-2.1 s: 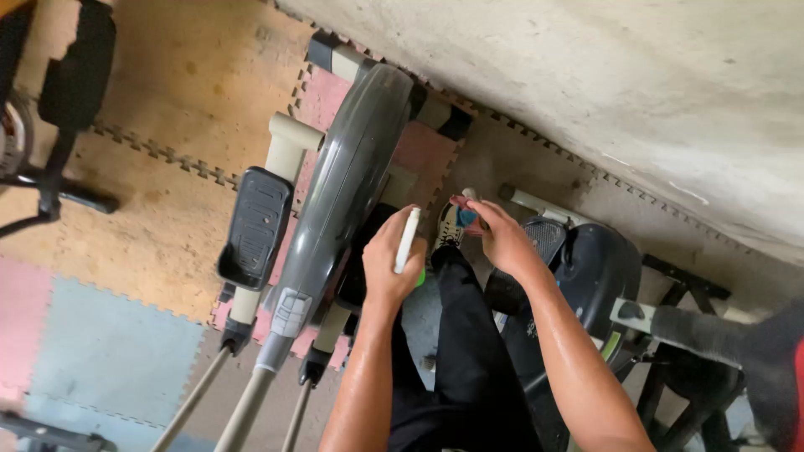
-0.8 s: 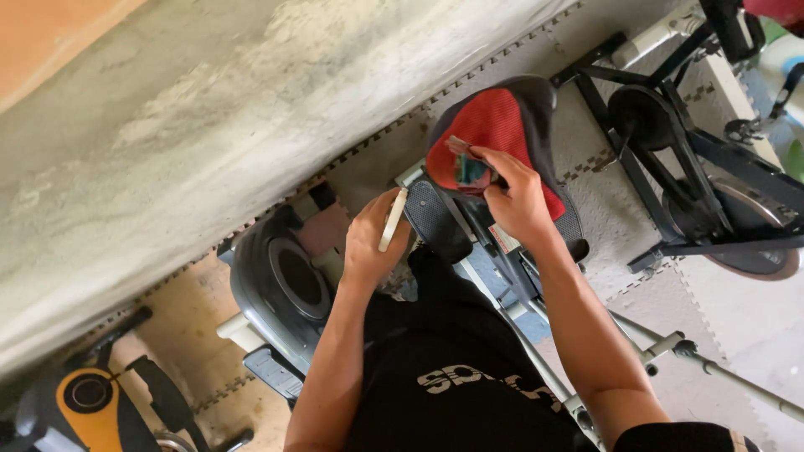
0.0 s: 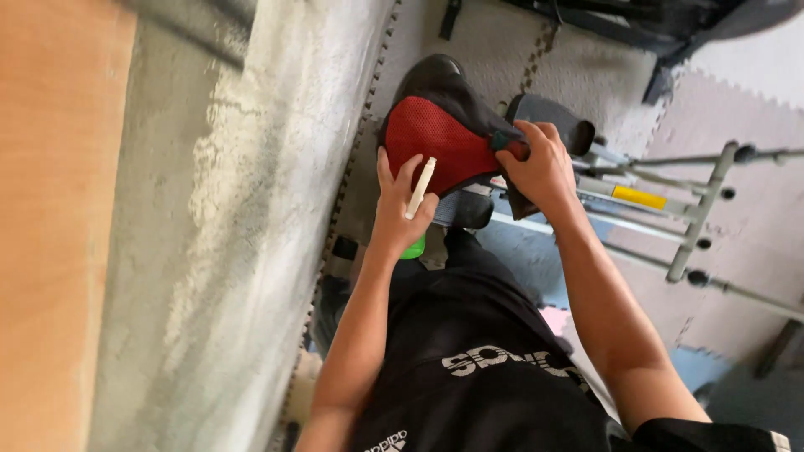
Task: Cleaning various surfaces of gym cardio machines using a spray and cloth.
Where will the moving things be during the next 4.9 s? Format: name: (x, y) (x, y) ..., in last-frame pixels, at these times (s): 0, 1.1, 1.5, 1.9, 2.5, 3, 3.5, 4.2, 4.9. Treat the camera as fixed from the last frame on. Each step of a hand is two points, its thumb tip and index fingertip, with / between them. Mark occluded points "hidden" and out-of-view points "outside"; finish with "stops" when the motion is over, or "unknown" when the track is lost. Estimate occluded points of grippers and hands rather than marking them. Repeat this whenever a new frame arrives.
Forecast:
green spray bottle with white nozzle: (416, 220) (536, 236) (560, 233) (536, 233) (473, 234) (409, 225) (363, 236) (359, 218) (349, 217)
brown, red and teal cleaning cloth: (513, 163) (635, 214) (605, 219) (593, 205) (565, 122) (454, 123) (425, 68) (419, 91) (402, 150)
red and black seat cover: (442, 138) (585, 172) (574, 170) (554, 158) (558, 164) (563, 172) stops
left hand: (432, 196)/(418, 154) (572, 227)/(568, 185) (583, 212)/(592, 181) (552, 204)/(555, 188) (477, 204)/(481, 189) (412, 194)/(406, 161) (368, 211)/(364, 186) (368, 194)/(363, 171) (355, 194)/(355, 171)
right hand: (502, 156)/(519, 122) (642, 194)/(648, 190) (601, 203)/(615, 191) (583, 184)/(591, 164) (566, 137)/(575, 98) (458, 164)/(449, 126) (408, 86)/(414, 67) (392, 126)/(398, 107) (404, 189)/(387, 153)

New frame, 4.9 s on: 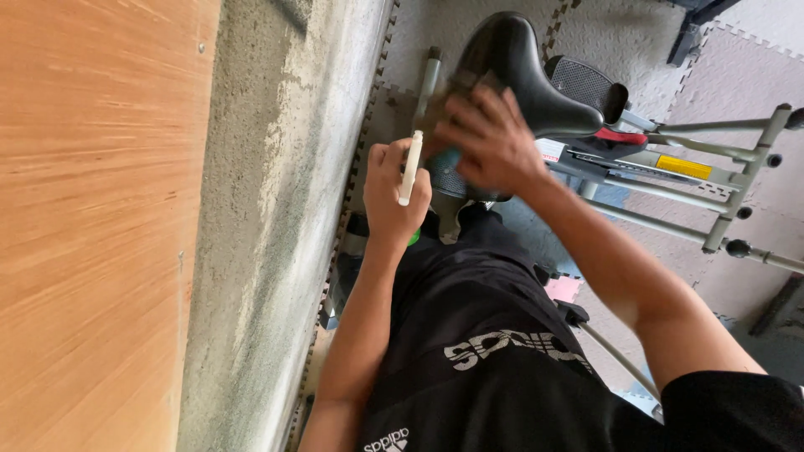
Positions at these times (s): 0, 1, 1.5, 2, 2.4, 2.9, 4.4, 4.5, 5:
green spray bottle with white nozzle: (408, 196) (472, 198) (493, 185) (515, 191) (529, 218) (490, 244) (419, 270) (420, 269) (490, 240)
brown, red and teal cleaning cloth: (457, 118) (537, 44) (528, 54) (567, 100) (530, 68) (511, 128) (464, 142) (499, 95) (582, 109)
left hand: (414, 169)/(414, 143) (482, 176)/(483, 148) (510, 164)/(510, 134) (523, 165)/(518, 143) (530, 194)/(524, 169) (490, 220)/(485, 198) (419, 244)/(418, 220) (424, 241)/(424, 218) (504, 214)/(506, 190)
right hand: (457, 162)/(442, 122) (519, 59)/(521, 36) (506, 75)/(541, 37) (554, 139)/(574, 88) (532, 105)/(542, 41) (536, 157)/(499, 153) (472, 179)/(458, 149) (508, 128)/(503, 101) (564, 138)/(598, 102)

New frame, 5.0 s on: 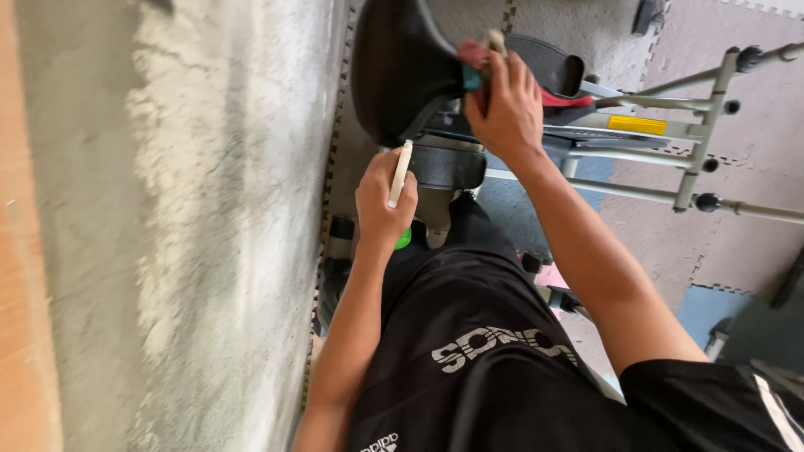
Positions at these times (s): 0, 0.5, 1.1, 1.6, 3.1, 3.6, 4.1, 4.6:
green spray bottle with white nozzle: (398, 201) (528, 146) (562, 139) (554, 130) (428, 156) (396, 151) (433, 162) (434, 153)
brown, red and teal cleaning cloth: (481, 63) (585, 115) (583, 104) (658, 42) (559, 72) (494, 71) (508, 103) (527, 81)
red and black seat cover: (564, 104) (538, 90) (535, 90) (591, 43) (443, 63) (403, 59) (408, 67) (398, 63)
left hand: (407, 172)/(408, 149) (542, 122)/(546, 98) (579, 119)/(579, 97) (561, 120)/(572, 50) (435, 121)/(406, 76) (397, 115)/(365, 69) (458, 137)/(450, 78) (440, 123)/(444, 85)
right hand: (471, 95)/(494, 53) (583, 112)/(582, 107) (587, 94)/(576, 100) (702, 35)/(642, 20) (574, 67)/(543, 47) (505, 89)/(499, 67) (510, 127)/(511, 91) (552, 60)/(515, 41)

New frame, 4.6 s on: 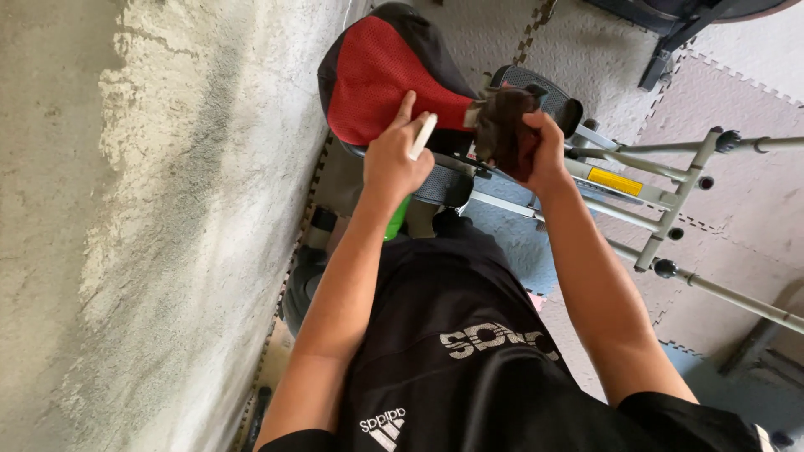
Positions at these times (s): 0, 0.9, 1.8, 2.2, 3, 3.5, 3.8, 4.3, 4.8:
green spray bottle with white nozzle: (406, 178) (324, 208) (412, 258) (411, 233) (391, 213) (383, 209) (385, 203) (388, 210) (384, 214)
brown, red and teal cleaning cloth: (506, 128) (403, 103) (429, 210) (414, 180) (380, 112) (402, 135) (382, 116) (378, 124) (391, 176)
black textured foot pedal: (442, 182) (442, 182) (442, 182) (442, 182) (442, 182) (442, 182) (442, 182) (442, 182) (407, 181)
left hand: (417, 151)/(428, 116) (326, 181)/(321, 152) (408, 238)/(402, 221) (406, 211)/(399, 202) (392, 195)/(386, 187) (382, 190)/(375, 182) (385, 186)/(378, 178) (388, 192)/(380, 184) (381, 195)/(374, 190)
right hand: (530, 115)/(502, 88) (410, 136)/(407, 91) (451, 213)/(426, 192) (427, 186)/(408, 165) (382, 133)/(377, 118) (408, 152)/(393, 134) (377, 133)/(369, 117) (390, 141)/(376, 132) (397, 182)/(392, 172)

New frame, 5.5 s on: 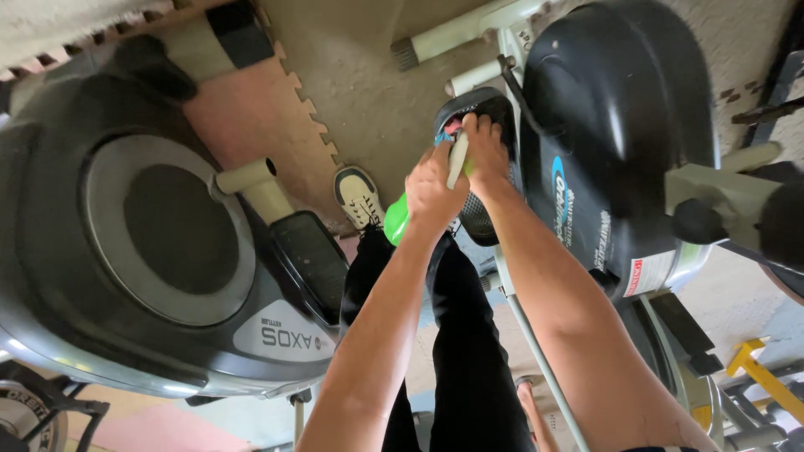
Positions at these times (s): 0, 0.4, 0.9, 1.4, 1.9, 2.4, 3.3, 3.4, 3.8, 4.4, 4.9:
green spray bottle with white nozzle: (426, 196) (425, 193) (422, 190) (418, 182) (436, 179) (421, 172) (409, 154) (408, 156) (430, 180) (421, 213) (430, 220)
brown, red and teal cleaning cloth: (462, 126) (485, 101) (582, 25) (540, 40) (572, 8) (474, 21) (418, 44) (398, 69) (584, 69) (582, 101) (576, 93)
black textured foot pedal: (480, 166) (490, 214) stops
left hand: (457, 173)/(452, 149) (448, 170)/(445, 143) (447, 167)/(444, 137) (441, 159)/(437, 131) (460, 157)/(456, 127) (437, 156)/(434, 127) (428, 138)/(424, 106) (427, 139)/(423, 107) (450, 164)/(446, 130) (444, 198)/(440, 167) (454, 205)/(451, 175)
right hand: (459, 143)/(469, 127) (504, 121)/(507, 96) (558, 60)/outside (520, 75)/(532, 48) (554, 32)/(564, 18) (470, 24)/outside (421, 74)/(427, 34) (413, 88)/(412, 54) (525, 104)/(528, 74) (543, 142)/(554, 112) (546, 119)/(554, 81)

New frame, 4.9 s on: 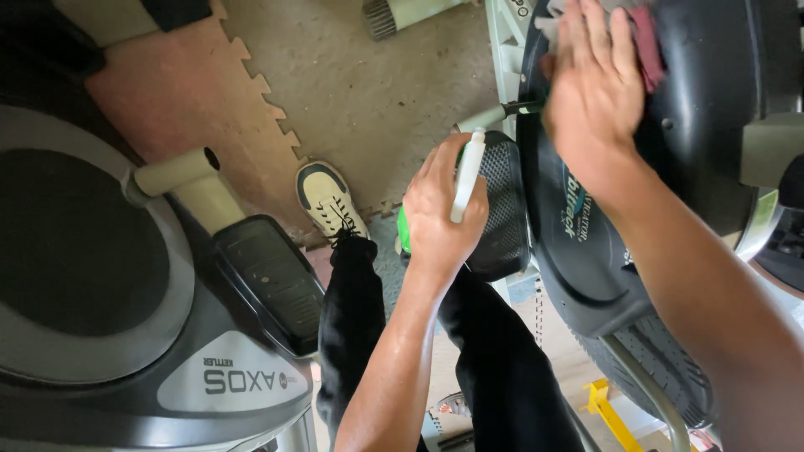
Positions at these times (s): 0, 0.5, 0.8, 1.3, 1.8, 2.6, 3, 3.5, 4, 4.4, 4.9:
green spray bottle with white nozzle: (440, 202) (462, 211) (444, 209) (444, 216) (454, 216) (491, 254) (480, 285) (456, 274) (471, 289) (491, 348) (507, 351)
brown, red and teal cleaning cloth: (609, 38) (612, 44) (624, 101) (578, 68) (619, 53) (618, 178) (548, 96) (547, 126) (561, 129) (629, 129) (578, 137)
left hand: (472, 180)/(470, 136) (498, 188)/(500, 145) (480, 186)/(477, 144) (480, 195)/(479, 154) (489, 198)/(488, 157) (526, 236)/(528, 196) (511, 264)/(507, 230) (482, 252)/(476, 217) (505, 269)/(500, 234) (531, 325)/(531, 287) (543, 334)/(541, 303)
right hand: (568, 77)/(582, 24) (556, 80)/(572, 34) (585, 146)/(605, 88) (521, 104)/(531, 108) (573, 79)/(580, 55) (584, 205)/(587, 167) (537, 135)/(532, 95) (532, 160)/(530, 133) (547, 167)/(547, 142) (597, 187)/(590, 140) (550, 174)/(555, 143)

